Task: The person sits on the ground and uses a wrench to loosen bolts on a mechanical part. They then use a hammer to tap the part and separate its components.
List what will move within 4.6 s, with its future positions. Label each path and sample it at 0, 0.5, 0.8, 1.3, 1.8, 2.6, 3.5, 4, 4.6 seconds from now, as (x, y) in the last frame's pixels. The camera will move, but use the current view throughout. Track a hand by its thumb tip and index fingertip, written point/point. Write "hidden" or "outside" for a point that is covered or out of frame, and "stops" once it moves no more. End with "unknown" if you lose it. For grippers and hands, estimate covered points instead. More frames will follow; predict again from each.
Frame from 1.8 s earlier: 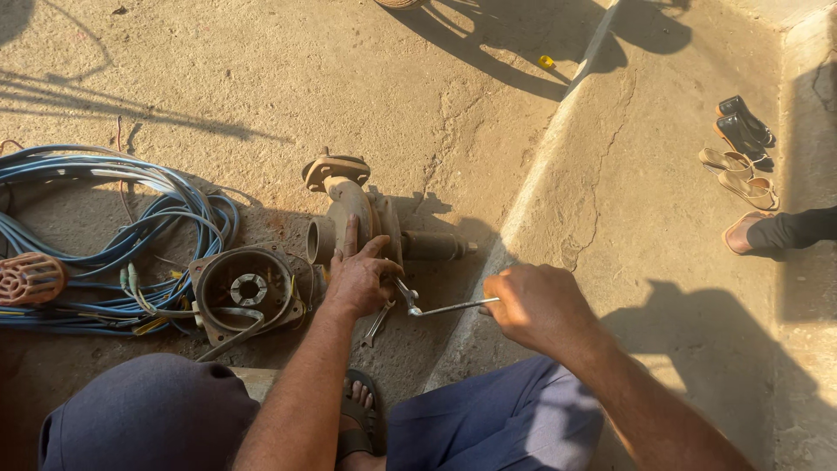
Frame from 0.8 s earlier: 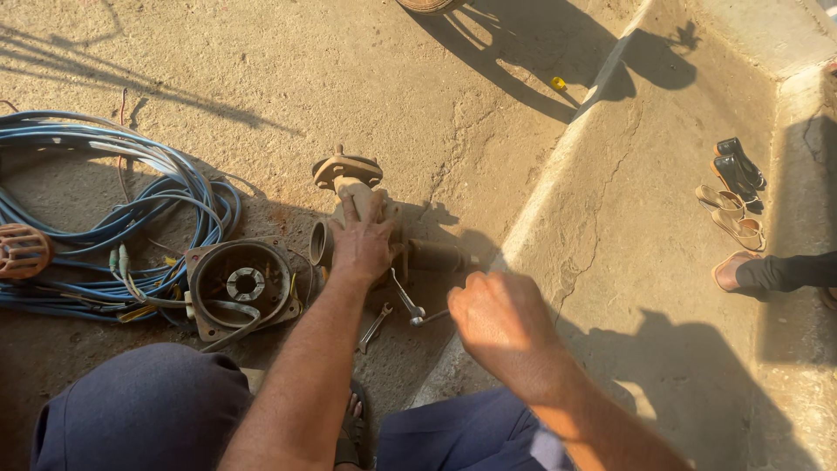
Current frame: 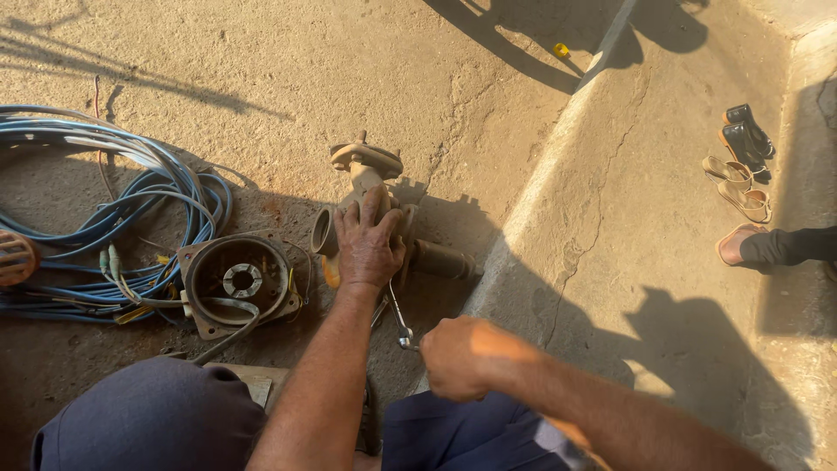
long steel wrench: (416, 347) (435, 355) (390, 381) (356, 364) (394, 369) (443, 281) stops
short open-ended steel wrench: (398, 311) (396, 307) (387, 324) (388, 306) (389, 288) (389, 288) (413, 285) (426, 284) (401, 287)
left hand: (400, 243)/(400, 212) (407, 236)/(403, 208) (404, 231)/(401, 207) (400, 229)/(403, 201) (396, 232)/(398, 201) (393, 230)/(395, 200) (384, 226)/(393, 204) (394, 227)/(395, 202) (394, 226)/(391, 198)
right hand: (454, 377)/(468, 378) (461, 381)/(439, 374) (387, 411)/(381, 402) (352, 388)/(355, 375) (402, 418)/(396, 419) (384, 335)/(412, 304) (332, 324)/(336, 336) (429, 294)/(431, 296) (404, 297)/(412, 309)

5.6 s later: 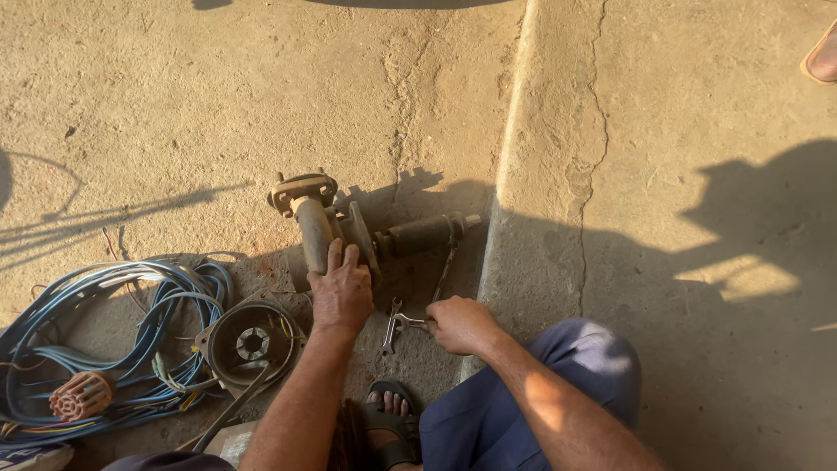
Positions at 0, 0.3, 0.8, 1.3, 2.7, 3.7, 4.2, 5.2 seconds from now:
rusty pump housing with shaft: (337, 238) (333, 238) (334, 237) (335, 238) (322, 246) stops
short open-ended steel wrench: (415, 321) (414, 313) (418, 319) (416, 325) (410, 335) (408, 341) stops
left hand: (355, 281)/(358, 282) (353, 279)/(356, 274) (358, 273)/(357, 264) (366, 270)/(361, 259) (354, 277)/(347, 257) (354, 276)/(351, 269) stops
right hand: (428, 328)/(436, 329) (428, 321)/(434, 324) (431, 324)/(438, 327) (426, 332)/(431, 328) (420, 342)/(426, 337) (426, 345)/(422, 341) (424, 350)/(421, 346) (422, 351)/(420, 347)

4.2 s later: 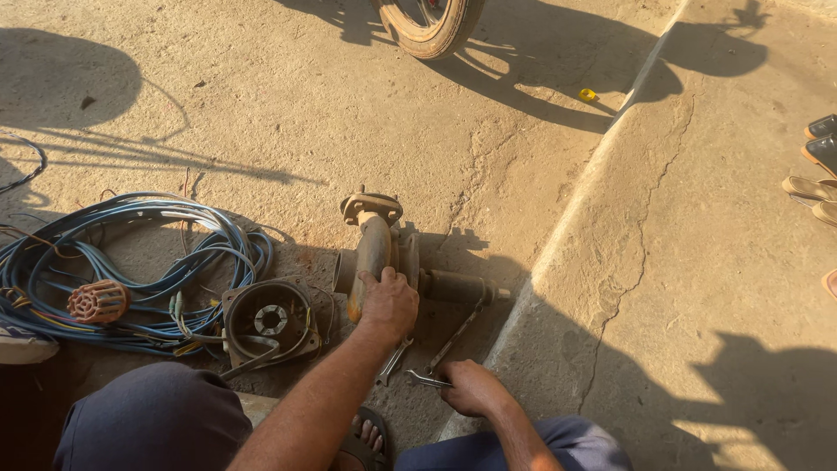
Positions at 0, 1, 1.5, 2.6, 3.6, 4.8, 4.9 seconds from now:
rusty pump housing with shaft: (386, 262) (387, 263) (385, 262) (383, 266) (375, 278) stops
left hand: (407, 301)/(403, 295) (406, 295)/(401, 293) (404, 294)/(400, 291) (403, 299)/(401, 299) outside (316, 463)/(306, 455) (356, 464)/(346, 449)
right hand: (445, 391)/(442, 387) (443, 392)/(440, 387) (444, 392)/(440, 387) (446, 396)/(441, 391) (354, 290)/(354, 276) (336, 376)/(321, 374) (360, 405)/(312, 392)

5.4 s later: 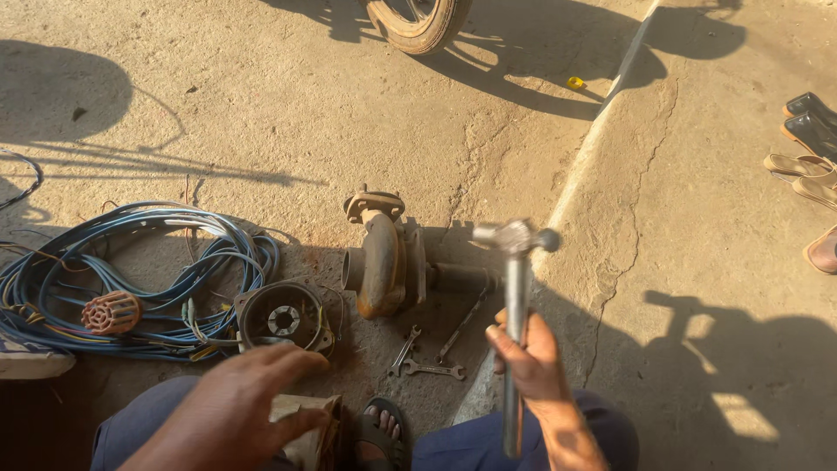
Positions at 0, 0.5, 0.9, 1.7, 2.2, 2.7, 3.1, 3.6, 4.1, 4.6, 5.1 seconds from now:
rusty pump housing with shaft: (391, 263) (391, 263) (391, 263) (388, 257) (391, 256) (386, 261) (383, 263) (381, 259) (386, 254) (384, 247) (383, 256)
ball-peen hammer with steel handle: (515, 321) (498, 272) (540, 284) (443, 317) (462, 305) (563, 299) (555, 301) (471, 298) (510, 320) (504, 296) (433, 300)
left hand: (318, 415)/(317, 364) (234, 358)/(236, 339) (153, 338)/(166, 328) (362, 264)/(354, 265) (364, 261)/(349, 256) (361, 259)/(345, 255) (358, 259)/(349, 259) (356, 252)/(333, 250) (360, 266)/(327, 247) (349, 247)/(322, 249) (363, 258)/(349, 255)
right hand: (493, 330)/(498, 327) (470, 280)/(477, 281) (494, 257)/(491, 265) (413, 333)/(424, 328) (435, 303)/(446, 295) (515, 288)/(530, 293) (519, 317)/(523, 315) (465, 342)/(471, 334) (488, 337)/(496, 337) (484, 322)/(491, 323) (423, 315)/(432, 311)

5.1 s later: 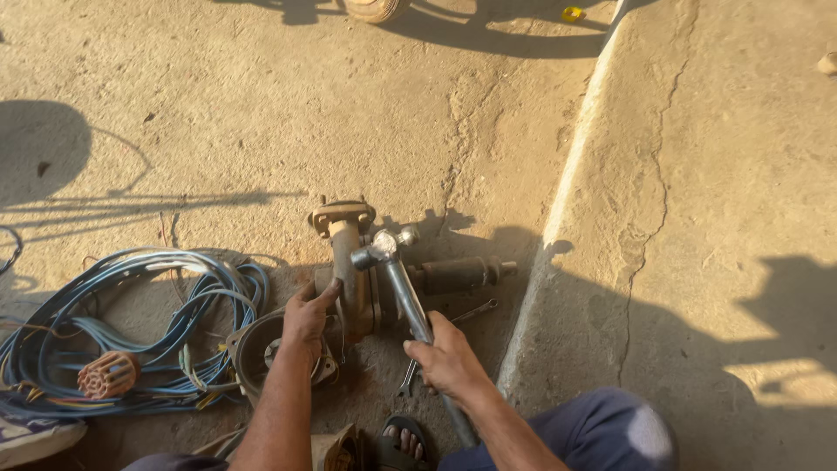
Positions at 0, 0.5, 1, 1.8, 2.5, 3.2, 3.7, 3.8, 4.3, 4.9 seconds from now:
ball-peen hammer with steel handle: (417, 321) (433, 342) (410, 340) (511, 303) (433, 324) (409, 364) (414, 360) (440, 335) (409, 326) (567, 296)
left hand: (341, 279)/(329, 276) (345, 280)/(334, 277) (347, 285)/(332, 279) (340, 283)/(323, 284) (338, 281)/(322, 285) (329, 281)/(309, 290) (328, 276)/(314, 284) stops
right hand: (408, 341)/(418, 334) (414, 352)/(426, 340) (395, 359)/(409, 342) (471, 324)/(485, 319) (403, 342)/(426, 321) (400, 388)/(410, 367) (405, 389)/(418, 370) (415, 356)/(430, 344) (428, 351)/(435, 340) (583, 321)/(589, 295)

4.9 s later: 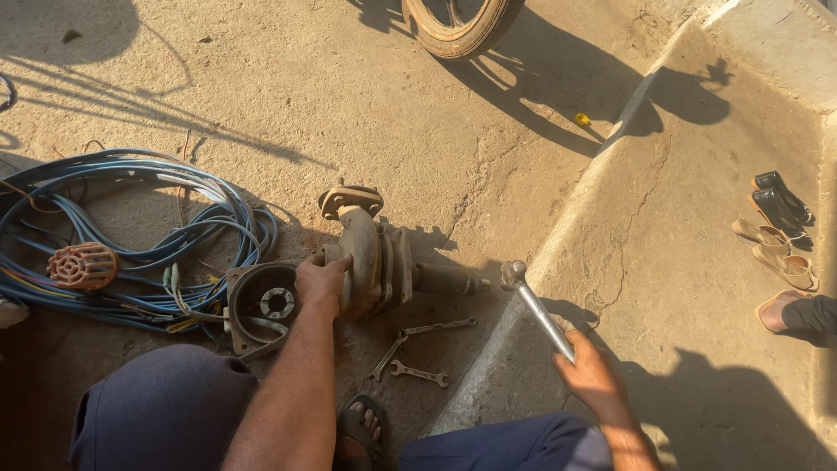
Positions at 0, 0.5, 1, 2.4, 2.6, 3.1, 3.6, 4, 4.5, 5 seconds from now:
rusty pump housing with shaft: (371, 262) (367, 264) (370, 267) (388, 279) (385, 282) (406, 300) (445, 296) (452, 296) (453, 338) (438, 342)
ball-peen hammer with steel handle: (552, 330) (516, 335) (510, 364) stops
left hand: (347, 258)/(329, 257) (371, 255)/(325, 262) (379, 262)/(334, 268) (355, 273)/(327, 286) (342, 270)/(340, 289) (344, 231)/(356, 257) (439, 286)/(412, 258) (441, 290)/(407, 258) (497, 414)/(472, 391) (390, 412)/(387, 415)
right hand: (557, 353)/(564, 335) (500, 334)/(520, 320) (408, 247)/(414, 267) (412, 247)/(422, 268) (413, 247)/(421, 265) (461, 286)/(451, 309) (443, 347)/(438, 338) (506, 308)/(489, 311) (538, 343)/(501, 352) (481, 358)/(475, 372)

